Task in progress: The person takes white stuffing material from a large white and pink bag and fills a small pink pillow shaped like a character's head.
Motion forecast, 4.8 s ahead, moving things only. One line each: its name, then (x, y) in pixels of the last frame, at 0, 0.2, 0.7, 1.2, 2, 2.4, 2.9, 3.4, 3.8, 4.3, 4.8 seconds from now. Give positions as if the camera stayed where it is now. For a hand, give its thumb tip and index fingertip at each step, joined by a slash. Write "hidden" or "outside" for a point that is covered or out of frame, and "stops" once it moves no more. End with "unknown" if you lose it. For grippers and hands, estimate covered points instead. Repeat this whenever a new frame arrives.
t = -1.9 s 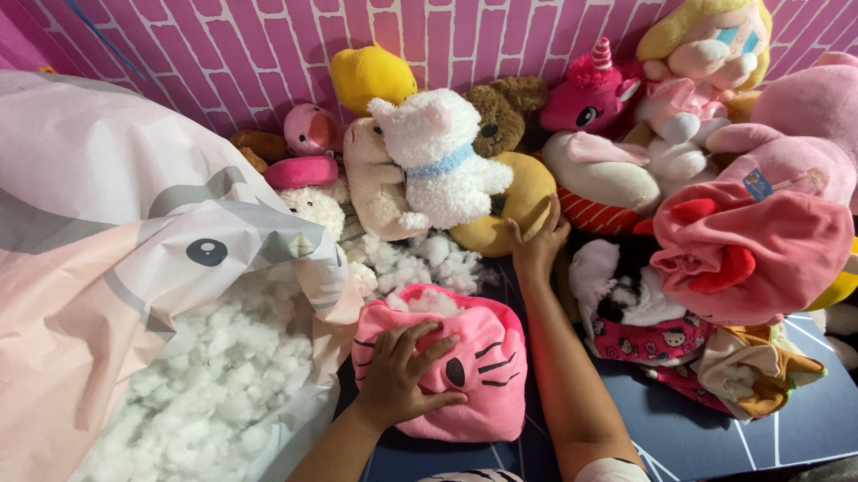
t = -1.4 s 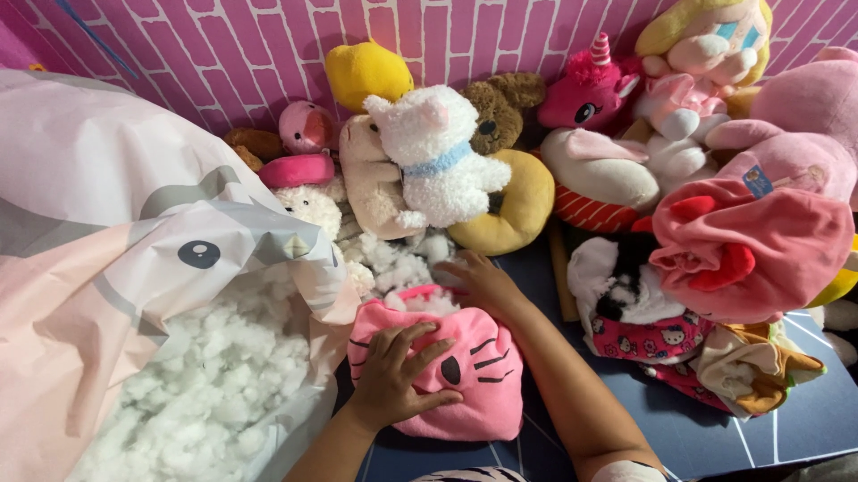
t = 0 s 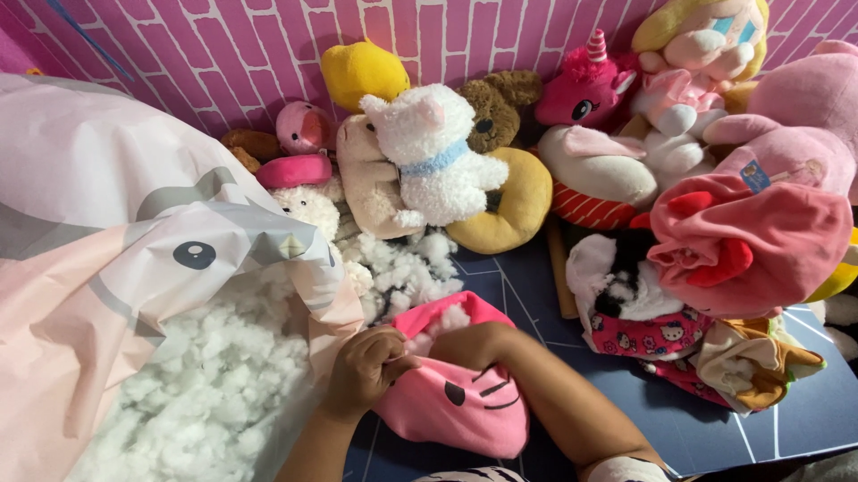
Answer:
pink Hello Kitty pillow cover: (449, 378) (451, 377) (448, 390) (449, 387) (464, 401) (461, 379) (465, 376) (456, 392) (459, 388) (455, 398) (456, 401)
left hand: (418, 366)/(398, 355) (399, 365)/(390, 364) (391, 362)/(386, 366) (416, 386)/(403, 351) (420, 376)/(414, 359) (422, 399)/(420, 374) (393, 377)/(411, 356) (384, 364)/(396, 381) (391, 358)/(384, 340) (375, 357)/(399, 351) (383, 378)/(391, 368)
right hand: (444, 376)/(438, 378) (464, 348)/(429, 334) (417, 435)/(440, 406) (469, 373)/(445, 334) (467, 404)/(429, 345) (476, 375)/(464, 369) (466, 402)/(448, 363) (481, 422)/(460, 379) (461, 384)/(452, 355) (447, 365)/(446, 358) (441, 289)/(432, 245)

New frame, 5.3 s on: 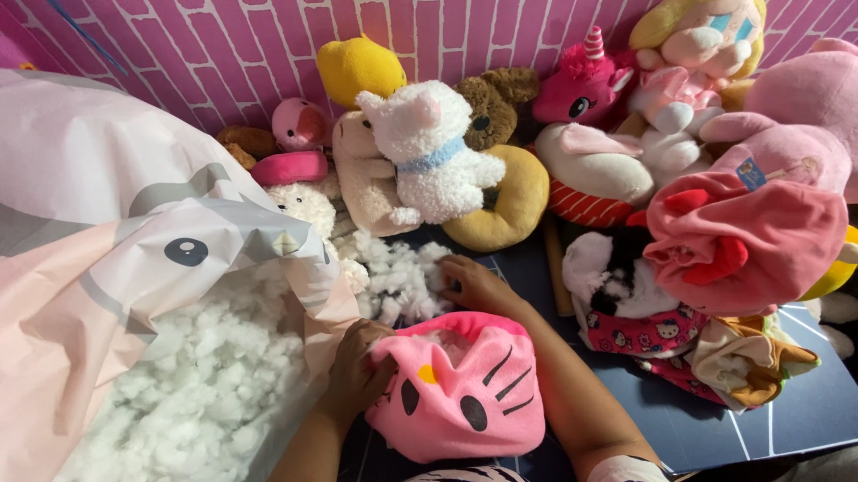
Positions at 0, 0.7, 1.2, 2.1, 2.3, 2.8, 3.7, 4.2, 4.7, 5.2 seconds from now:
white fluffy stuffing: (404, 277) (423, 288) (451, 275) (451, 275) (451, 275) (442, 271) (430, 287) (441, 270) (434, 273) (433, 262)
left hand: (397, 354)/(398, 346) (388, 345)/(390, 346) (373, 351)/(383, 341) (370, 349)/(373, 349) (374, 348)/(376, 347) (372, 342)/(374, 341) (371, 339)/(378, 339) (365, 336)/(371, 334) (368, 338)/(371, 339) (372, 347)/(374, 346)
right hand: (444, 294)/(447, 281) (445, 318)/(428, 307) (424, 426)/(440, 402) (449, 394)/(464, 376) (429, 434)/(417, 403) (457, 303)/(460, 275) (443, 303)/(419, 296) (416, 397)/(453, 388) (444, 287)/(436, 267) (460, 275)/(438, 241)

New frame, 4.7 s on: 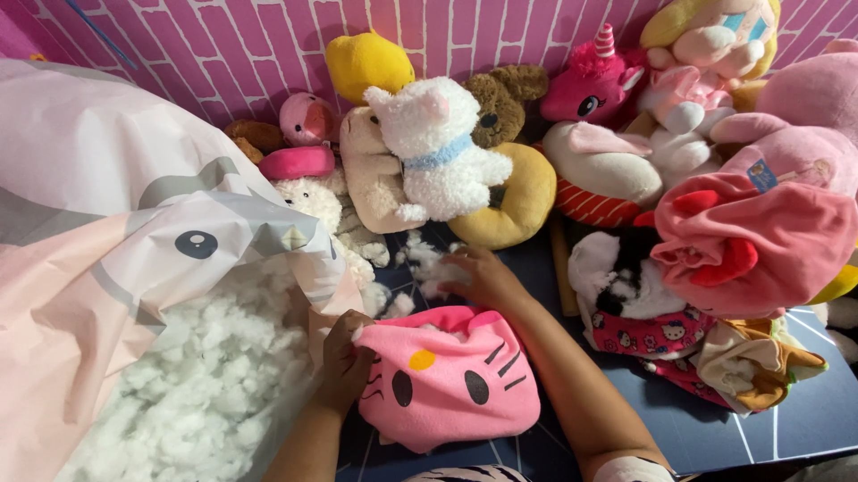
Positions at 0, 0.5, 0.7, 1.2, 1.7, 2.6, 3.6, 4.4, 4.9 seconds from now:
pink Hello Kitty pillow cover: (449, 379) (449, 380) (448, 383) (447, 394) (448, 389) (448, 396) (457, 353) (452, 362) (449, 367)
white fluffy stuffing: (437, 270) (438, 260) (441, 267) (422, 300) (422, 300) (422, 300) (422, 300) (402, 277) (395, 280)
left hand: (371, 334)/(373, 336) (374, 344)/(376, 343) (374, 347)/(378, 344) (373, 349)/(379, 345) (375, 352)/(382, 349) (379, 353)/(386, 351) (414, 354)/(400, 330) (409, 359)/(401, 332) (402, 355)/(405, 334)
right hand: (447, 285)/(439, 265) (464, 274)/(442, 239) (459, 275)/(445, 254) (441, 378)/(422, 382) (430, 295)/(423, 264) (431, 377)/(405, 375) (421, 264)/(430, 265) (410, 287)/(414, 261) (416, 292)/(395, 272)

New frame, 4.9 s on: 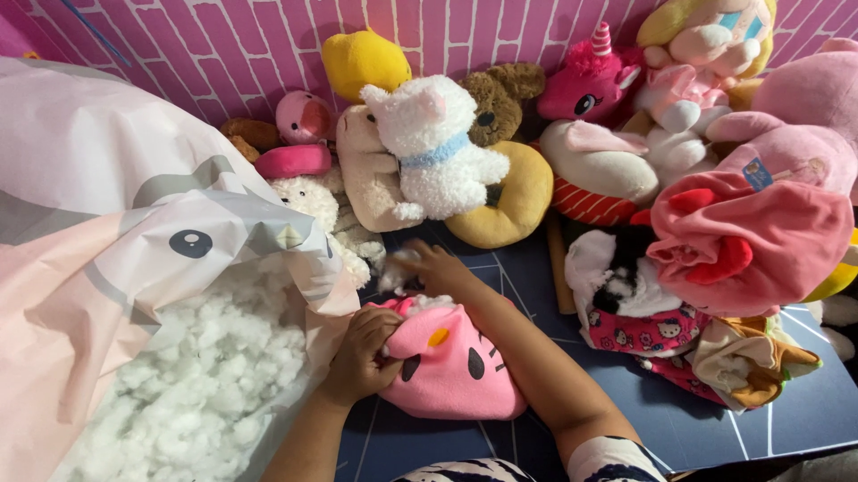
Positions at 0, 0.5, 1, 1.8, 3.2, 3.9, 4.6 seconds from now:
pink Hello Kitty pillow cover: (449, 361) (453, 358) (452, 337) (441, 319) (433, 314) (427, 316) (432, 320)
white fluffy stuffing: (395, 276) (425, 291) hidden hidden hidden hidden hidden
left hand: (402, 350)/(406, 329) (399, 334)/(393, 342) (408, 289)/(399, 302) (380, 306)/(386, 263) (373, 342)/(363, 302) (386, 348)/(367, 314) (379, 342)/(387, 329)
right hand: (416, 288)/(395, 268) (432, 305)/(413, 289) (435, 330)/(433, 320) (463, 301)/(459, 262) (458, 298)/(441, 288) (468, 331)/(457, 314) (468, 306)/(460, 271)

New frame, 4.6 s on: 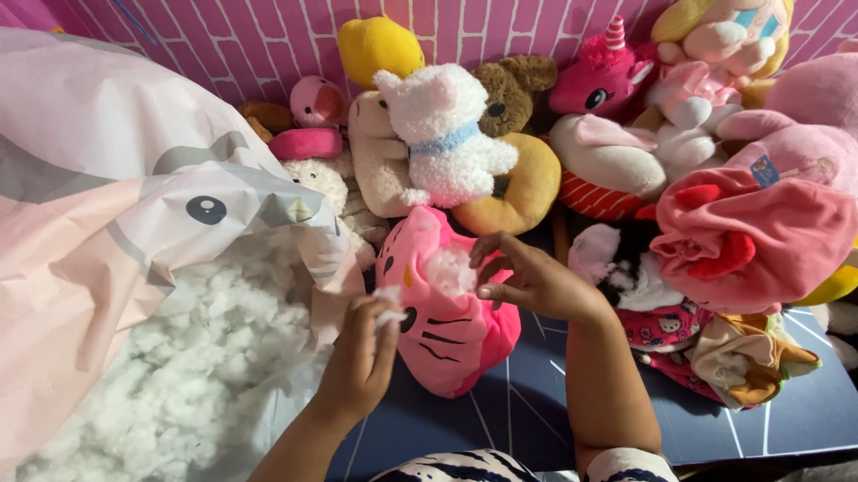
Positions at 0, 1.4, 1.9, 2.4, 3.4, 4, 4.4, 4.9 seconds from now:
pink Hello Kitty pillow cover: (445, 305) (447, 321) (438, 326) (448, 360) (469, 340) (454, 381) (449, 389) (453, 388)
left hand: (393, 323)/(401, 311) (423, 319)/(423, 311) (447, 339)/(453, 333) (426, 359)/(405, 289) (412, 352)/(402, 328) (314, 316)/(308, 298) (274, 287)/(188, 252) (236, 296)/(235, 286)
right hand: (481, 292)/(474, 259) (445, 311)/(437, 316) (437, 332)/(445, 335) (488, 356)/(461, 358) (531, 308)/(546, 287) (471, 342)/(463, 327) (456, 368)/(449, 353) (457, 367)/(447, 350)

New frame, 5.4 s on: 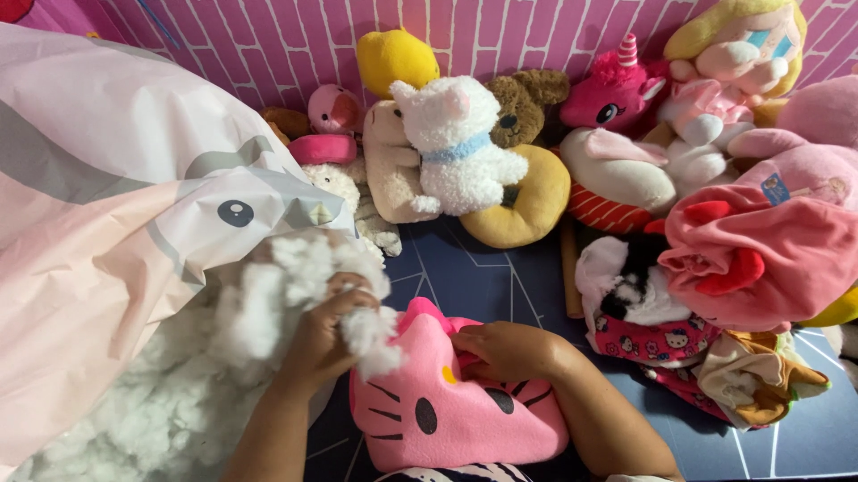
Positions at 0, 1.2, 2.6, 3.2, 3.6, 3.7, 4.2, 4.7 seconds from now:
white fluffy stuffing: (315, 297) (447, 275) (401, 289) (452, 260) (452, 273) (452, 273) (430, 275) (447, 275)
left hand: (379, 333)/(378, 313) (358, 322)/(344, 295) (405, 339)/(394, 301) (477, 317)/(475, 235) (356, 323)/(325, 278) (348, 321)/(307, 249) (356, 317)/(326, 272) (265, 273)/(239, 252)
right hand: (466, 374)/(457, 355) (478, 384)/(484, 376) (478, 384)/(475, 371) (477, 386)/(484, 380) (476, 387)/(487, 378) stops

